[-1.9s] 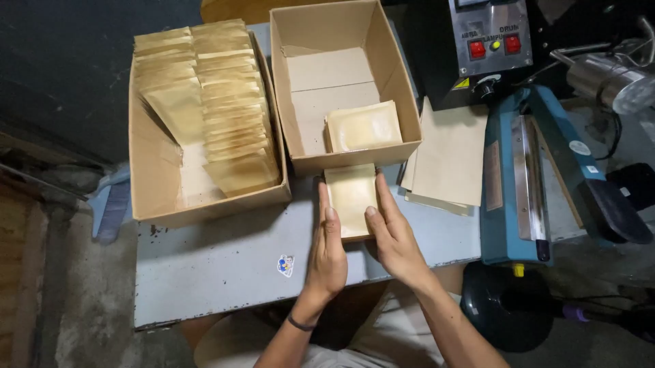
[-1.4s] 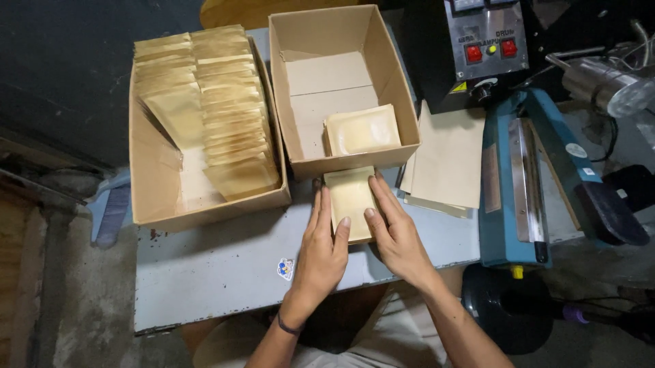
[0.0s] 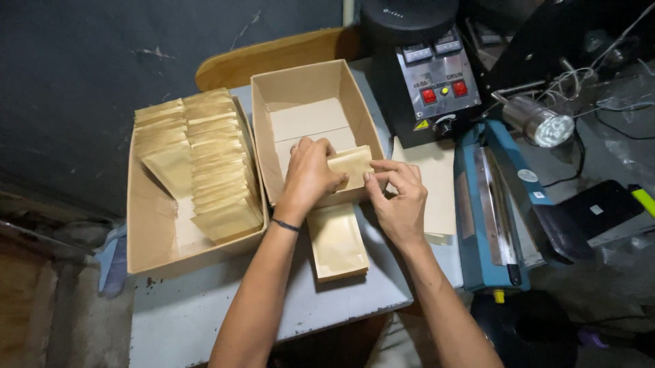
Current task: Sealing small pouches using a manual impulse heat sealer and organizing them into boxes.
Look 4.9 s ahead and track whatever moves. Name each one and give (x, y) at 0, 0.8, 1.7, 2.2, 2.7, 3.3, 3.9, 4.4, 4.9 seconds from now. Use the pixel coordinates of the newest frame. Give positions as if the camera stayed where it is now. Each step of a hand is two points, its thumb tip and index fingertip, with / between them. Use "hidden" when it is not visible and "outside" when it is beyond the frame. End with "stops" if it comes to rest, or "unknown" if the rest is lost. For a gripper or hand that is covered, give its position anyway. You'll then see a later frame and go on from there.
tan paper pouch: (349, 167) (399, 177) (434, 216) (439, 217) (456, 202) (467, 204) stops
left hand: (344, 179)/(331, 158) (388, 183)/(383, 172) (410, 223)/(423, 215) (411, 234)/(436, 226) (438, 198)/(437, 206) (456, 202)/(458, 198) (457, 203)/(456, 199) (458, 204)/(460, 199) (452, 204)/(453, 202)
right hand: (366, 175)/(368, 182) (412, 190)/(424, 170) (464, 212)/(437, 209) (454, 217)/(443, 216) (463, 217)/(454, 218) (465, 273)/(457, 253) (529, 254)/(512, 250) (530, 243)/(517, 234) (539, 245)/(525, 237)

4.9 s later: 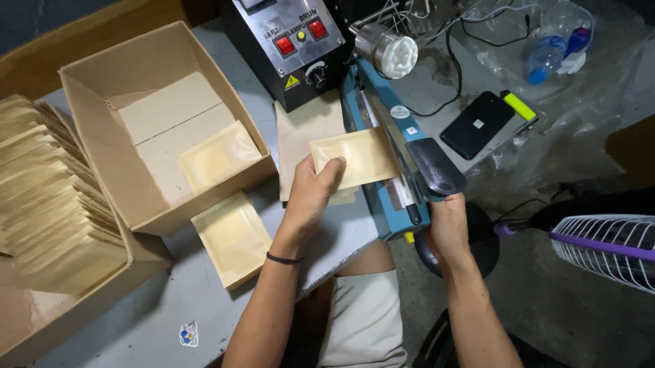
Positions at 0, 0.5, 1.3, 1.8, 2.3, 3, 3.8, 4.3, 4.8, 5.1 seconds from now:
blue heat sealer lever with black handle: (406, 126) (406, 126) (402, 141) (399, 148) (399, 149) (400, 149) (407, 135) (400, 149) stops
left hand: (339, 163)/(342, 159) (341, 163)/(345, 157) (339, 162)/(346, 162) (340, 163)/(345, 156) (332, 144)/(340, 151) (332, 142)/(335, 151) (342, 153)/(348, 156) stops
right hand: (425, 179)/(412, 175) (431, 178)/(417, 175) (430, 194)/(425, 182) (423, 204)/(418, 189) (422, 208)/(411, 189) (424, 207)/(412, 190) (442, 181)/(421, 164) (427, 206)/(414, 185) stops

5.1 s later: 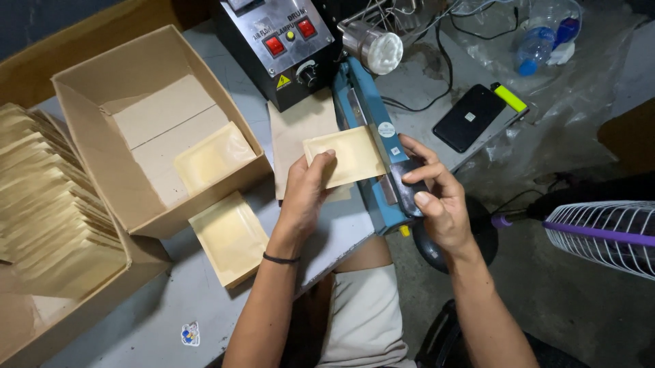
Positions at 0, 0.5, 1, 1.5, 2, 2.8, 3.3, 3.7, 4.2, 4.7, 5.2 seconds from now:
tan paper pouch: (346, 157) (336, 160) (273, 214) (241, 231) (223, 242) stops
tan paper pouch: (215, 158) (215, 158) (215, 158) (215, 158) (215, 158) (215, 158) (215, 158) (215, 158) (215, 158) (209, 162) (202, 166)
blue heat sealer lever with black handle: (390, 144) (395, 123) stops
left hand: (334, 149)/(339, 152) (320, 162)/(327, 151) (260, 225)/(268, 206) (230, 272)/(226, 277) (209, 279)/(189, 273) (163, 288)/(168, 263) (166, 284)/(170, 248) (210, 270)/(180, 241) (141, 227)/(135, 202) (189, 181)/(168, 158) (187, 181)/(171, 163)
right hand: (415, 198)/(404, 179) (441, 206)/(442, 176) (310, 226)/(275, 204) (240, 263)/(239, 247) (230, 262)/(243, 228) (253, 227)/(250, 215) (230, 247)/(237, 206) (220, 253)/(211, 225) (199, 189)/(193, 194) (204, 140)/(204, 158) (207, 143)/(184, 138)

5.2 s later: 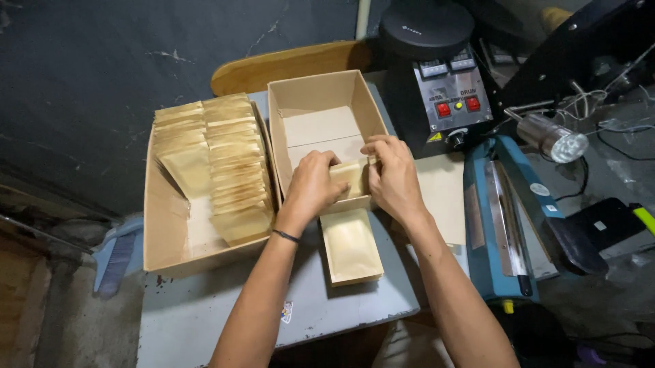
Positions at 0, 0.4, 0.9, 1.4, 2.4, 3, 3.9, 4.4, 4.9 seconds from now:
tan paper pouch: (348, 178) (359, 164) (398, 198) (421, 210) (462, 205) (479, 214) stops
blue heat sealer lever with black handle: (545, 203) (545, 203) (545, 203) (545, 203) (545, 203) (545, 203) (558, 209) (539, 218) (539, 219)
left hand: (346, 185)/(337, 168) (344, 172)/(342, 161) (361, 203)/(380, 191) (415, 212)/(408, 212) (449, 207)/(451, 202) (471, 212)/(466, 206) stops
right hand: (376, 163)/(363, 154) (401, 157)/(400, 137) (416, 193)/(410, 197) (450, 211)/(439, 219) (507, 270)/(516, 293) (552, 271)/(519, 258) (586, 265)/(576, 247) (556, 279)/(551, 259) (557, 282)/(551, 262)

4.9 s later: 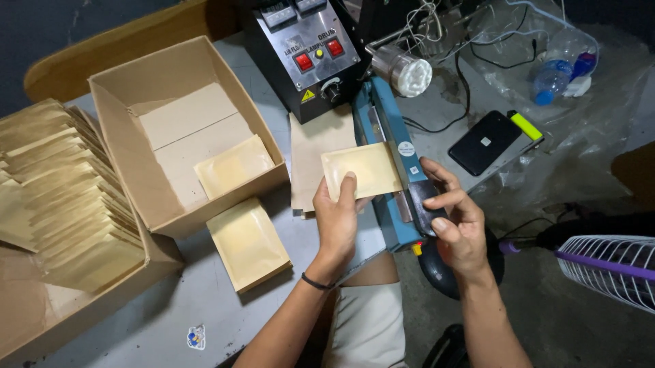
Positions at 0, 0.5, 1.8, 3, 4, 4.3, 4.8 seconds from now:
tan paper pouch: (361, 171) (362, 171) (365, 171) (365, 171) (332, 181) (299, 208) (252, 235)
blue heat sealer lever with black handle: (409, 163) (410, 163) (417, 148) (413, 164) (418, 142) stops
left hand: (350, 174)/(351, 165) (326, 170)/(351, 163) (355, 178)/(355, 171) (344, 170)/(356, 171) (319, 191)/(323, 181) (283, 221)/(301, 213) (258, 266)/(254, 258)
right hand: (434, 224)/(427, 204) (435, 223)/(427, 204) (454, 196)/(438, 183) (438, 221)/(430, 207) (359, 249)/(350, 222) (341, 224)/(321, 202) (278, 264)/(274, 238)

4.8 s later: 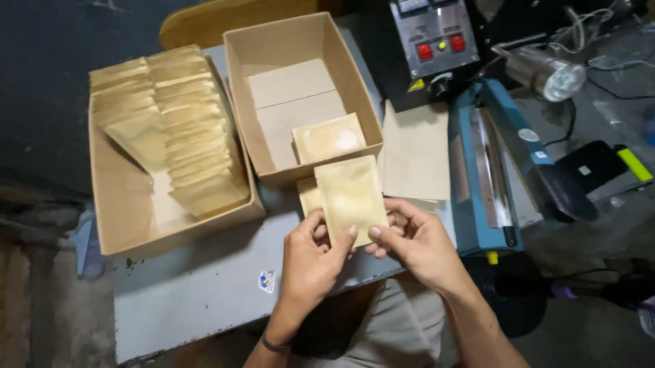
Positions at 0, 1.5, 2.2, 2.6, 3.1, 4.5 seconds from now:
tan paper pouch: (351, 200) (330, 206) stops
left hand: (354, 228)/(348, 222) (317, 234)/(285, 208) (306, 234)/(279, 207) (297, 229)/(281, 201) (328, 230)/(289, 195) (288, 229)/(289, 205)
right hand: (372, 232)/(368, 209) (351, 224)/(363, 210) (351, 221)/(371, 229) (340, 218)/(357, 178) (349, 215)/(355, 180) (371, 197)/(361, 195)

